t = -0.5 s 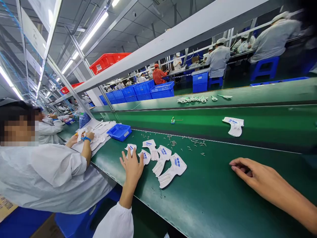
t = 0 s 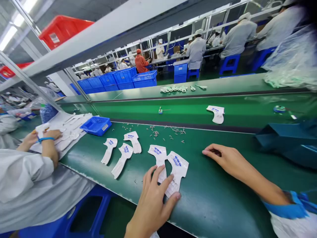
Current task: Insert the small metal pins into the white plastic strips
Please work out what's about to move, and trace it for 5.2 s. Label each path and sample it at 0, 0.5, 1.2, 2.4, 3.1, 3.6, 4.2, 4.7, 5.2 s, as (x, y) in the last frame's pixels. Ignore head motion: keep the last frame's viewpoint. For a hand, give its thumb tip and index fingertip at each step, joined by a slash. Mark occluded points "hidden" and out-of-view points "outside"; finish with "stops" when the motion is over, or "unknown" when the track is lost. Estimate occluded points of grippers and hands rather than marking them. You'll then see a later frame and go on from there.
white plastic shell with blue buttons: (177, 172) (183, 177) (185, 179) (187, 178) (187, 178) (187, 178) (187, 178) (187, 178) (186, 174)
small metal pin: hidden hidden hidden (194, 144) (195, 141) (195, 141) (199, 140) (199, 145) (188, 177)
left hand: (173, 193)/(173, 176) (196, 213)/(187, 173) (205, 215)/(189, 169) (192, 147)/(193, 135) (194, 143)/(194, 134) (194, 141)/(192, 133) (190, 143)/(191, 136) (194, 155)/(194, 140) (201, 199)/(185, 166)
right hand: (203, 151)/(204, 155) (190, 179)/(198, 189) (190, 182)/(194, 183) (194, 145)/(195, 143) (195, 142)/(197, 141) (197, 142)/(197, 143) (199, 143)/(200, 143) (199, 147)/(200, 148) (196, 180)/(200, 186)

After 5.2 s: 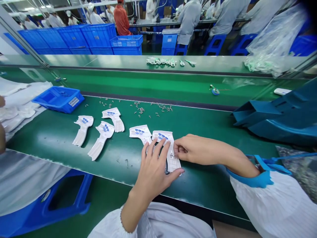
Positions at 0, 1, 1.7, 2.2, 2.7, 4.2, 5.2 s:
white plastic shell with blue buttons: (170, 149) (168, 151) (165, 151) (163, 143) (265, 91) stops
white plastic shell with blue buttons: (143, 135) (143, 135) (143, 135) (143, 135) (143, 139) (155, 140) (156, 142)
left hand: (183, 170)/(171, 142) (183, 171)/(169, 143) (183, 172)/(168, 141) (174, 163)/(157, 136) (162, 158)/(159, 140) (160, 156)/(162, 146) (164, 156)/(152, 138)
right hand: (180, 155)/(184, 159) (176, 153)/(182, 157) (175, 149)/(175, 151) (169, 143)/(170, 142) (189, 99)/(189, 99) (162, 151)/(164, 155) (159, 148)/(163, 154)

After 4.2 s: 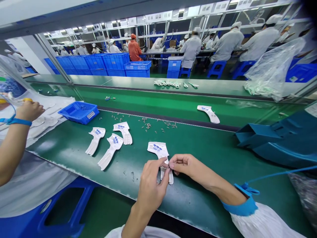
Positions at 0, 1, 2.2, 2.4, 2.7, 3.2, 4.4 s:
white plastic shell with blue buttons: (161, 155) (159, 157) (160, 158) (160, 159) (156, 159) (158, 159) (183, 133)
left hand: (166, 170)/(168, 160) (169, 171)/(159, 152) (169, 171)/(159, 152) (169, 172)/(159, 152) (165, 169)/(164, 156) (167, 170)/(162, 155) (163, 144)/(164, 128)
right hand: (168, 165)/(169, 169) (165, 162)/(169, 169) (176, 128)/(174, 127) (180, 131)/(179, 129) (172, 156)/(175, 155) (167, 162)/(167, 166) (187, 143)/(186, 143)

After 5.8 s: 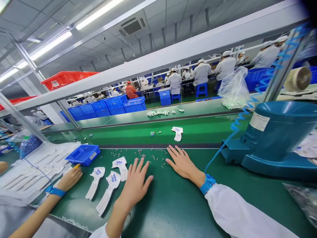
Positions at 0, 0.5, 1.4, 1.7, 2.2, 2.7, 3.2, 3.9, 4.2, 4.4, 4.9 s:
white plastic shell with blue buttons: (122, 167) (139, 175) (171, 207) (170, 204) (168, 202) (169, 200) (170, 200) (167, 197) (165, 199) (165, 198) (168, 198)
small metal pin: hidden hidden hidden hidden hidden hidden hidden hidden (169, 198) (169, 196) (179, 209)
left hand: (150, 175)/(148, 162) (149, 206)/(148, 187) outside/(182, 233) outside/(181, 232) (182, 227)/(172, 191) (192, 228)/(174, 188) (191, 225)/(176, 191) (178, 213)/(174, 191) (169, 205)/(170, 192) (168, 204)/(168, 191) (188, 223)/(177, 192)
right hand: (168, 160)/(168, 149) (168, 158)/(168, 151) (183, 165)/(180, 161) (184, 164)/(182, 163) (171, 198)/(178, 205) (175, 205)/(184, 213) (174, 203)/(180, 205) (178, 182)/(177, 180) (169, 199)/(170, 201) (170, 196)/(172, 200) (180, 207)/(186, 216)

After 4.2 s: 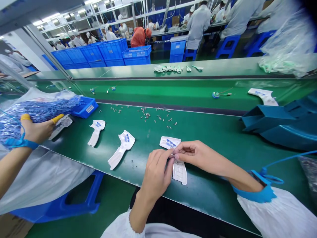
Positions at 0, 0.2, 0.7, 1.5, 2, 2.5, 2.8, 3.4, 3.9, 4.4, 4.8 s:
white plastic shell with blue buttons: (176, 158) (176, 158) (176, 156) (175, 154) (169, 153) (223, 95) stops
white plastic shell with blue buttons: (123, 148) (123, 148) (123, 148) (123, 148) (123, 148) (123, 148) (124, 145) (151, 152) (151, 152) (151, 152) (161, 155)
small metal pin: (173, 155) (173, 153) (181, 163) hidden hidden hidden hidden hidden hidden hidden hidden
left hand: (172, 160)/(176, 151) (171, 160)/(174, 149) (187, 174)/(180, 150) (183, 169)/(178, 149) (182, 168)/(176, 147) (164, 159)/(164, 144) (127, 158)/(126, 150) (181, 140)/(181, 131) (181, 127)/(182, 120) (160, 139)/(162, 129) (170, 172)/(163, 148)
right hand: (174, 156)/(172, 157) (175, 154)/(174, 156) (182, 163)/(187, 169) (178, 158)/(183, 152) (174, 159)/(176, 148) unknown

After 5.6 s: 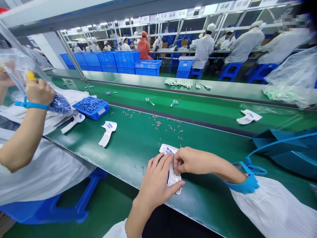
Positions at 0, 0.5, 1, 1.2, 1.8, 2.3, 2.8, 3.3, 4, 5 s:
white plastic shell with blue buttons: (172, 166) (173, 166) (172, 166) (170, 163) (171, 162) (171, 161) (170, 160) (170, 159) (177, 101) (182, 107)
white plastic shell with blue buttons: (108, 132) (108, 132) (108, 132) (108, 132) (108, 132) (108, 132) (108, 132) (108, 132) (108, 132) (143, 145)
small metal pin: hidden hidden hidden hidden (178, 159) (172, 167) (174, 169) hidden hidden hidden
left hand: (185, 184)/(177, 157) (185, 184)/(176, 156) (184, 183)/(175, 156) (181, 179)/(171, 154) (172, 172)/(173, 159) (169, 170)/(171, 160) (182, 182)/(174, 157) (179, 180)/(172, 156) (179, 107)/(177, 100) (146, 154)/(139, 145)
right hand: (179, 171)/(181, 175) (179, 170)/(181, 173) (176, 168)/(179, 165) (183, 148)/(180, 148) (177, 156)/(178, 156) (173, 167)/(170, 169) (175, 167)/(178, 172) (175, 167)/(177, 166) (194, 142)/(191, 146) (185, 144)/(183, 145)

